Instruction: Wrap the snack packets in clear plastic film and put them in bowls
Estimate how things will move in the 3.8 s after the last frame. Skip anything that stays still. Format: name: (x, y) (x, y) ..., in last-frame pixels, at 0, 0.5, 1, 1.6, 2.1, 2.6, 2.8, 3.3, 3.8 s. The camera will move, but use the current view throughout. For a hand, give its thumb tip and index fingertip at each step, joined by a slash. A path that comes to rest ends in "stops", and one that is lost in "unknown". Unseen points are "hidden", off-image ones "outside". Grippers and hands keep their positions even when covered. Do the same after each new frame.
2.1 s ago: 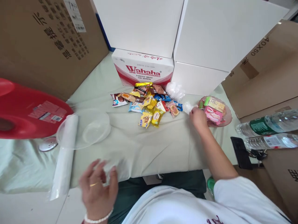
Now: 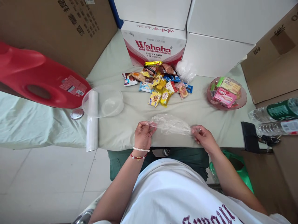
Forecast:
clear plastic film sheet: (170, 125) (161, 117) (156, 128) (168, 128) (168, 130) (171, 129) stops
brown snack packet: (168, 68) (168, 68) (168, 68) (168, 68) (168, 68) (168, 68) (165, 68) (163, 124) (169, 124)
right hand: (192, 130)/(193, 129) (172, 124)/(170, 124) (168, 117)/(170, 119) (188, 117)/(186, 117) (178, 120)/(175, 115) (170, 78)/(169, 75) (169, 69)/(169, 69) (171, 126)/(166, 128) (170, 127)/(165, 120)

